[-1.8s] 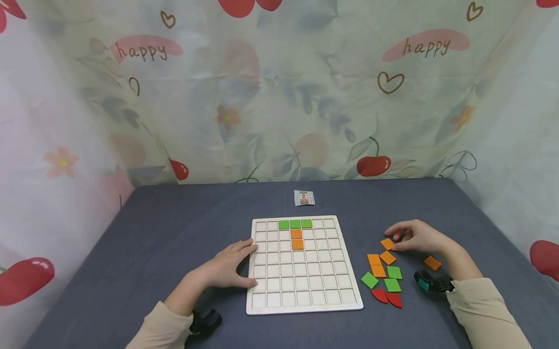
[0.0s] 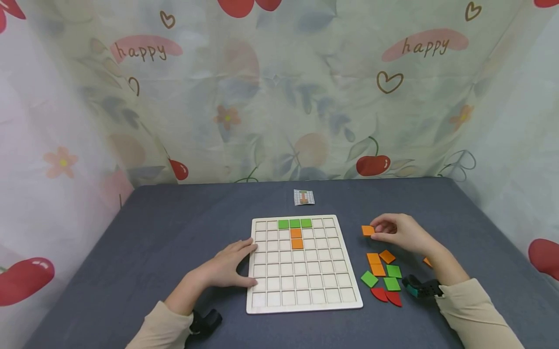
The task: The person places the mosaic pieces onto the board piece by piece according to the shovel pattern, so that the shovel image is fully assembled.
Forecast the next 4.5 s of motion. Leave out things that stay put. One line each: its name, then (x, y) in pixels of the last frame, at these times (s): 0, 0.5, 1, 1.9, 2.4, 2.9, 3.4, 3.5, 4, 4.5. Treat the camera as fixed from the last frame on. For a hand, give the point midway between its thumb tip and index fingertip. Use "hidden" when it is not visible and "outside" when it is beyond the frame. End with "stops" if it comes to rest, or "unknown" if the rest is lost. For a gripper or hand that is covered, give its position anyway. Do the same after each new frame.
orange square tile: (368, 231) (349, 232) (330, 237) (306, 248) (301, 253) stops
right hand: (368, 231) (350, 232) (332, 236) (308, 247) (303, 252) (300, 253) (301, 253) (301, 253) (313, 246) (343, 236)

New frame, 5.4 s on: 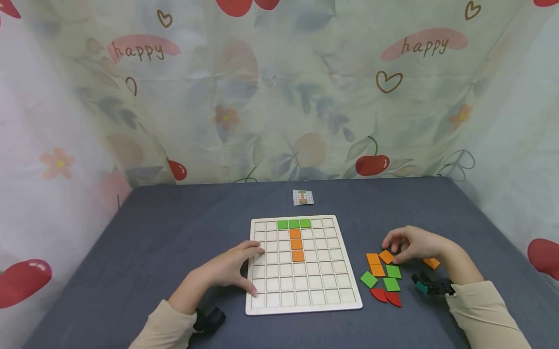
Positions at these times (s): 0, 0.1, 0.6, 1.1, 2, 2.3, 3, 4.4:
orange square tile: (387, 257) (387, 257) (386, 255) (383, 252) (358, 245) (347, 249) (320, 258) (302, 267)
right hand: (383, 253) (384, 253) (384, 254) (382, 250) (358, 246) (347, 249) (321, 258) (302, 265)

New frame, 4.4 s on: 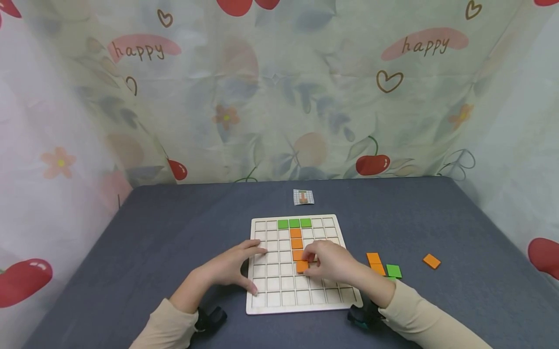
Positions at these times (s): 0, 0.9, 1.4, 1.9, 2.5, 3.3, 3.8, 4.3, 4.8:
orange square tile: (374, 258) (374, 258) (374, 258) (374, 258) (374, 258) (372, 258) (374, 258) (373, 257) (362, 252)
right hand: (303, 264) (301, 265) (304, 264) (333, 250) (371, 255) (371, 255) (371, 256) (371, 256) (361, 251)

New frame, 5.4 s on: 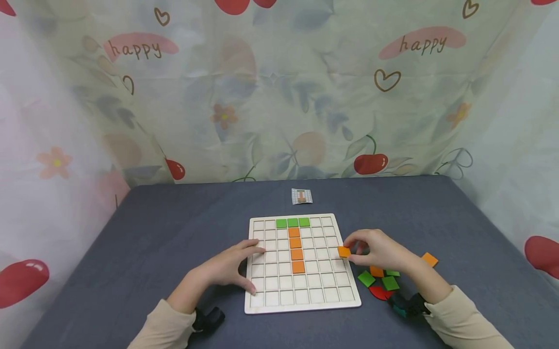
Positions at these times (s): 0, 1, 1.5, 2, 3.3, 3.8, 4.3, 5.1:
orange square tile: (344, 252) (322, 260) (314, 263) stops
orange square tile: (376, 271) (376, 271) (376, 271) (376, 271) (376, 271) (376, 270) (375, 268) (365, 258)
right hand: (344, 251) (322, 259) (315, 262) (314, 261) (358, 257) (371, 268) (371, 267) (359, 257)

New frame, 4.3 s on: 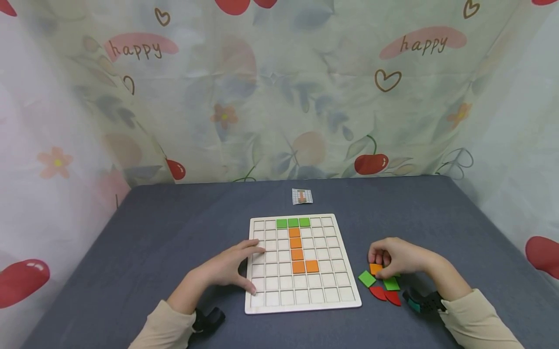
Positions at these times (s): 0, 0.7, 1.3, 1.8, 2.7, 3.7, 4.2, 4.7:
orange square tile: (376, 269) (365, 258) (348, 259) (333, 259) (306, 261) (287, 267) stops
right hand: (371, 267) (360, 258) (343, 258) (328, 259) (302, 261) (285, 265) stops

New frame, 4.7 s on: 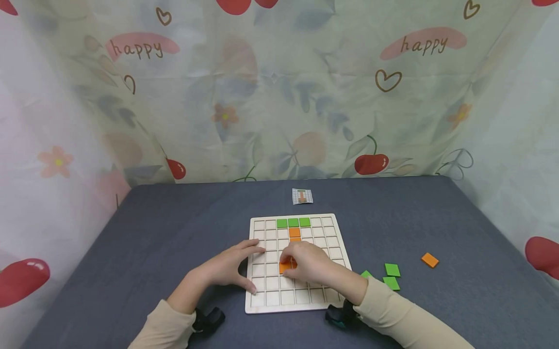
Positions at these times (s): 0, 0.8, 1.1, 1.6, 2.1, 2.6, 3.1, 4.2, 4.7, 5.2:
orange square tile: (430, 260) (430, 260) (430, 260) (430, 260) (428, 258) (427, 257) (410, 242) (359, 246) (344, 251) (330, 259)
right hand: (283, 266) (317, 249) (342, 244) (388, 243) (419, 254) (419, 256) (400, 242) (353, 245) (339, 249) (326, 258)

